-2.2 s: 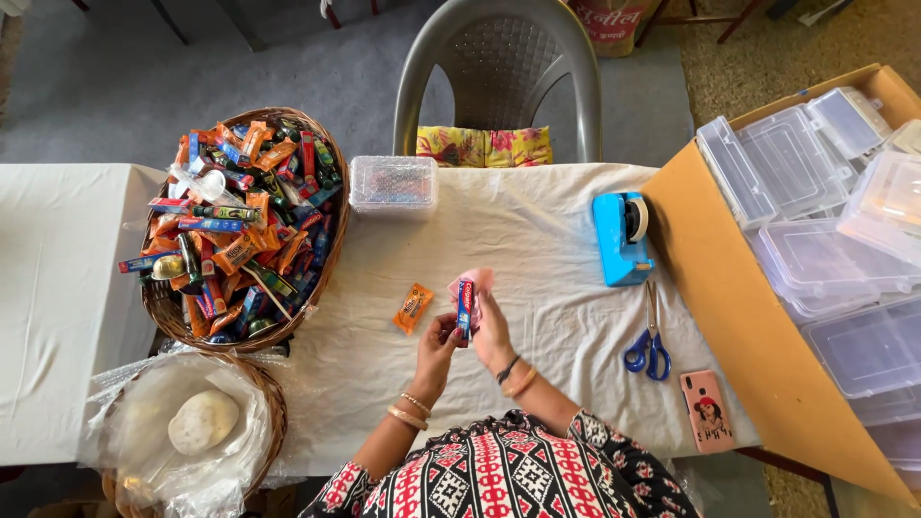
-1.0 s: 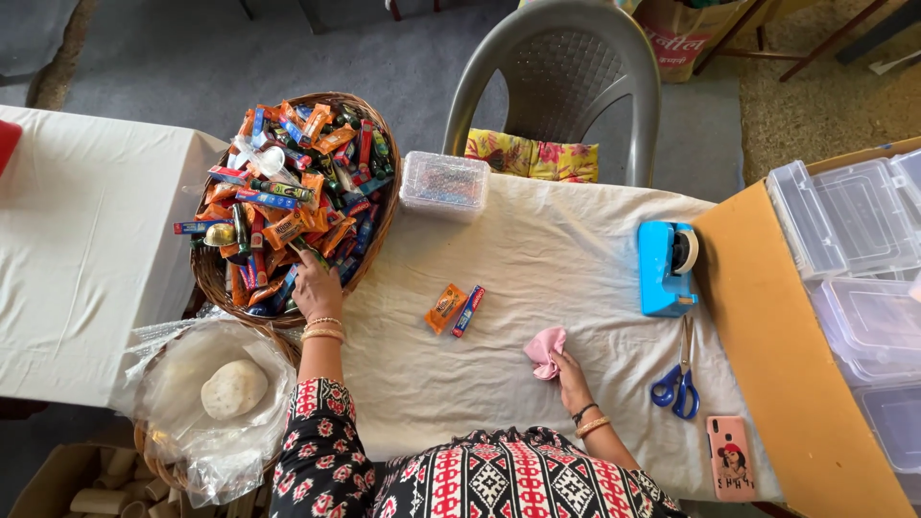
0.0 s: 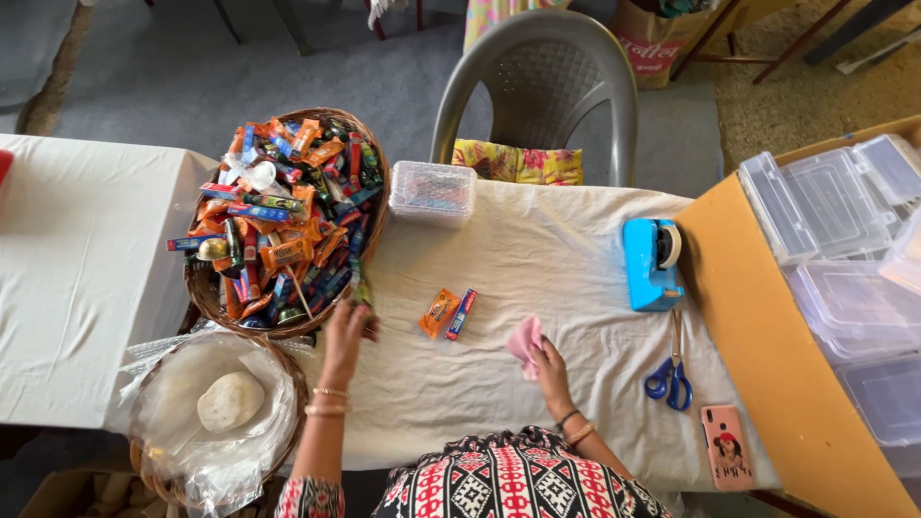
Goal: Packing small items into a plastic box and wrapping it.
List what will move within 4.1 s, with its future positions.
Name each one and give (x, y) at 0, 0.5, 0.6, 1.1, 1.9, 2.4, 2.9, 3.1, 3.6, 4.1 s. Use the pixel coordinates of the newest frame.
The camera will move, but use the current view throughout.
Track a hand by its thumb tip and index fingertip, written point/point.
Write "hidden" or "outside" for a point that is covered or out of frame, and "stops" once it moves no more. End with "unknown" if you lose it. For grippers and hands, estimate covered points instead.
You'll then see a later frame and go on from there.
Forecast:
pink cloth: (525, 344) (470, 358) (487, 354) (519, 340) (511, 325) (497, 344) (522, 366) (523, 370) (523, 366) (484, 319)
small dark green bottle: (361, 295) (472, 317) (472, 330) (496, 352) (502, 316) (482, 307) stops
small round gold-lidded jar: (213, 249) (213, 249) (213, 249) (213, 249) (213, 249) (213, 249) (213, 249) (220, 242) (218, 252) (474, 339)
left hand: (362, 308)/(368, 304) (465, 347)/(474, 331) (467, 353)/(475, 338) (492, 369)/(494, 357) (468, 379)/(467, 371) (404, 351)/(402, 348) (278, 264)/(253, 257) (239, 245)/(201, 224) (237, 257)/(214, 245) (481, 353)/(479, 323)
right hand: (533, 345)/(527, 339) (480, 375)/(466, 352) (486, 375)/(473, 355) (531, 338)/(513, 338) (500, 323)/(499, 324) (489, 329)/(506, 348) (517, 370)/(522, 367) (519, 374)/(522, 371) (521, 370)/(526, 369) (494, 324)/(472, 329)

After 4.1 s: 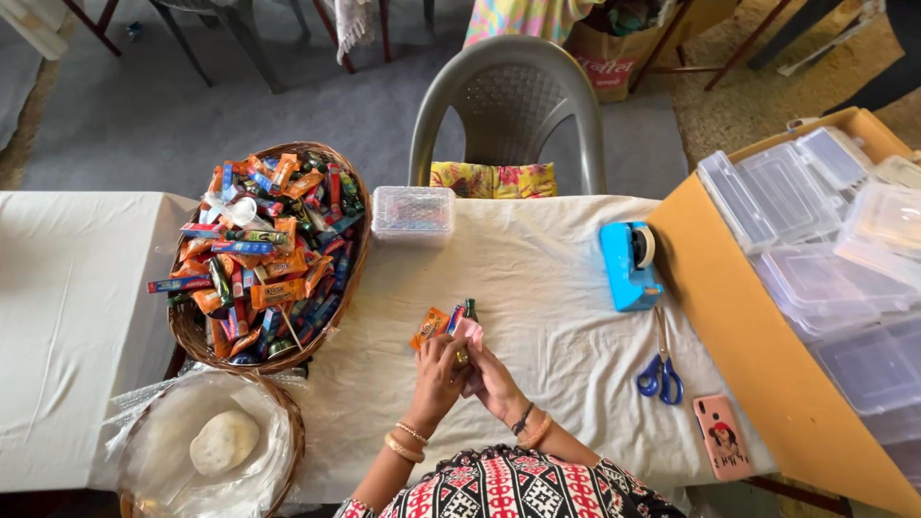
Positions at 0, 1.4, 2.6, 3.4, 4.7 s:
pink cloth: (469, 335) (597, 450) (631, 445) (652, 351) (512, 369)
clear plastic hinged box: (884, 230) (884, 230) (866, 225) (595, 365) (493, 395)
left hand: (469, 369)/(464, 339) (463, 372)/(455, 350) (836, 274)/(865, 221) (583, 417)/(582, 346) (475, 417)/(471, 387)
right hand: (479, 340)/(458, 346) (596, 444)/(595, 433) (623, 439)/(625, 433) (622, 356)/(616, 327) (524, 345)/(514, 343)

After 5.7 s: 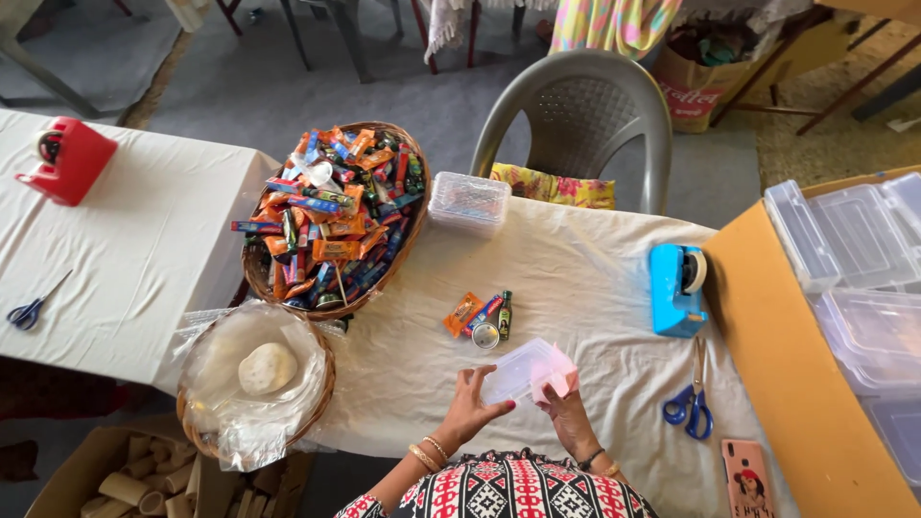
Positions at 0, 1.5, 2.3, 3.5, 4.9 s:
pink cloth: (553, 378) (624, 384) (640, 376) stops
clear plastic hinged box: (524, 374) (582, 335) stops
small clear plastic bag: hidden hidden (224, 388) (422, 311) (486, 332)
left hand: (512, 408)/(493, 366) (421, 377)/(421, 375) (281, 384)/(262, 368) (400, 329)/(394, 308) (456, 337)/(452, 330)
right hand: (547, 384)/(557, 355) (628, 382)/(638, 380) (498, 324)/(497, 319) (449, 324)/(452, 322) (524, 326)/(522, 329)

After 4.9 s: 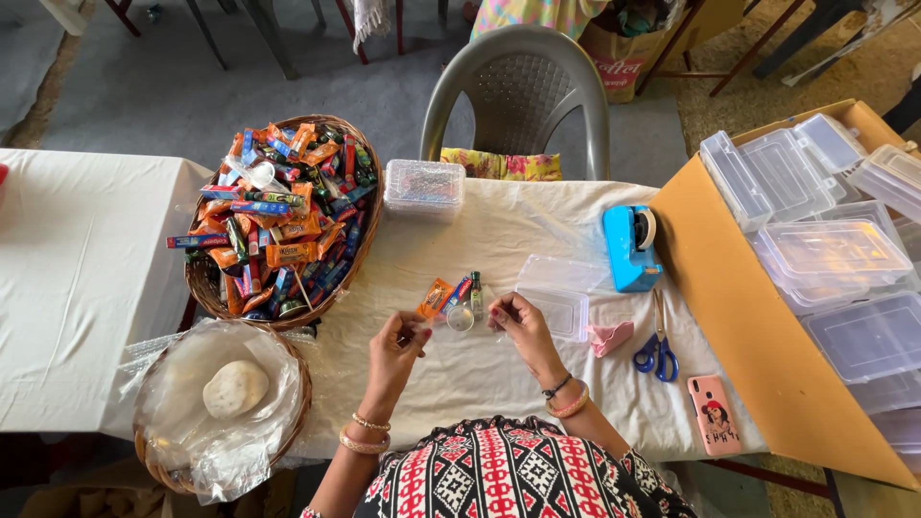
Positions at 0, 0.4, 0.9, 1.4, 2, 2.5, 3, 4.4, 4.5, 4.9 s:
small clear plastic bag: (458, 319) (466, 327) (464, 335) (463, 326) (465, 315) (460, 307) (441, 311) (420, 353) (419, 354) (410, 344)
left hand: (429, 329)/(423, 322) (435, 339)/(423, 349) (449, 334)/(450, 329) (437, 328)/(440, 328) (435, 315)/(437, 321) (428, 313)/(430, 315) (408, 312)/(411, 315) (422, 360)/(434, 349) (422, 358)/(432, 348) (446, 348)/(439, 343)
right hand: (495, 308)/(493, 312) (503, 316)/(508, 312) (488, 357)/(487, 343) (504, 353)/(500, 349) (503, 339)/(507, 326) (501, 329)/(506, 327) (491, 345)/(490, 350) (465, 296)/(456, 284) (462, 299)/(459, 269) (479, 311)/(484, 285)

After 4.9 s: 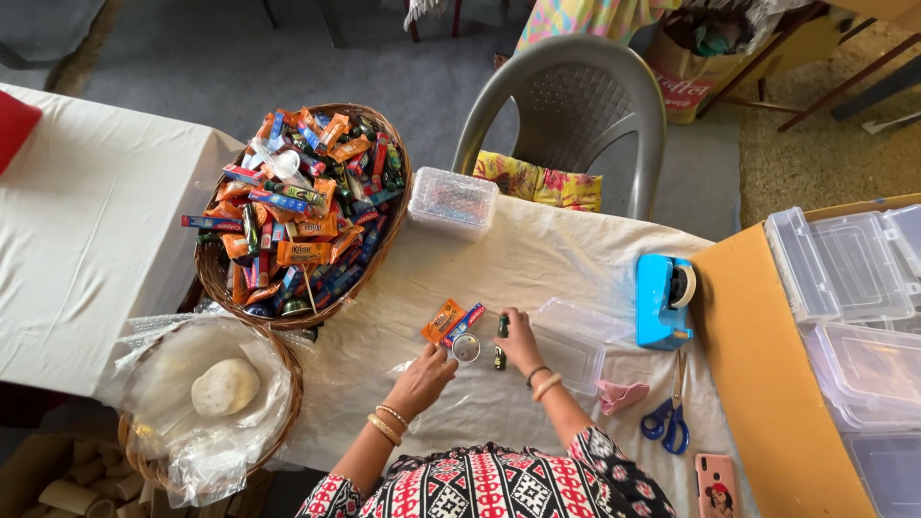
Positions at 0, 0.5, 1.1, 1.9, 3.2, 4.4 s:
small dark green bottle: (501, 342) (468, 370) (456, 368) (428, 364) stops
orange soap packet: (442, 321) (442, 321) (442, 321) (442, 321) (467, 337) (409, 353)
small clear plastic bag: (417, 367) (432, 362) (427, 352) (419, 352) (409, 349) (411, 350)
left hand: (453, 377)/(447, 371) (459, 368)/(459, 360) (456, 359)/(451, 354) (444, 363)/(447, 353) (437, 357)/(448, 348) (402, 372)/(387, 344)
right hand: (493, 338)/(503, 312) (469, 359)/(471, 343) (461, 360)/(457, 359) (483, 329)/(481, 321) (479, 334)/(476, 330) (494, 327)/(479, 314)

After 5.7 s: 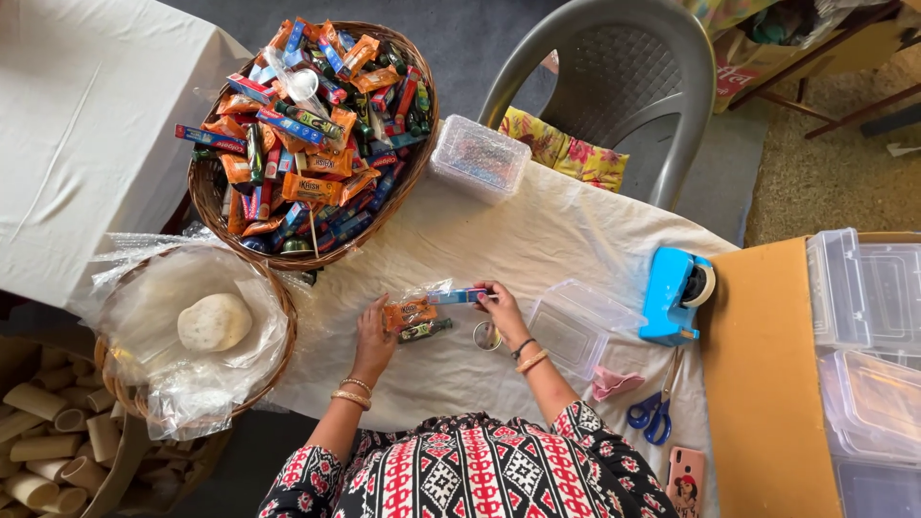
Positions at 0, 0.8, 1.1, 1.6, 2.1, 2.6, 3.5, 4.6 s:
blue and red toothpaste carton: (459, 296) (441, 292) (435, 290) (427, 289) (413, 289) (416, 288) (422, 275) hidden
small dark green bottle: (424, 329) (424, 329) (424, 329) (424, 329) (424, 329) (424, 329) (434, 311) (425, 317)
small round gold-lidded jar: (488, 335) (488, 335) (488, 335) (488, 335) (488, 335) (487, 334) (487, 332) (453, 285)
orange soap packet: (409, 312) (405, 313) (400, 313) (392, 314) (397, 312) (415, 306) (426, 297) hidden
left hand: (399, 330)/(387, 294) (397, 325)/(384, 290) (428, 304)/(434, 280) (442, 308)/(447, 297) (444, 312)/(451, 294) (406, 314)/(386, 284) (434, 317)/(413, 278) (449, 288)/(455, 287)
right hand: (478, 293)/(475, 284) (461, 288)/(462, 279) (460, 288)/(458, 280) (455, 298)/(453, 283) (448, 293)/(448, 285) (448, 287)/(449, 275) (481, 314)/(483, 298) (455, 293)/(450, 278)

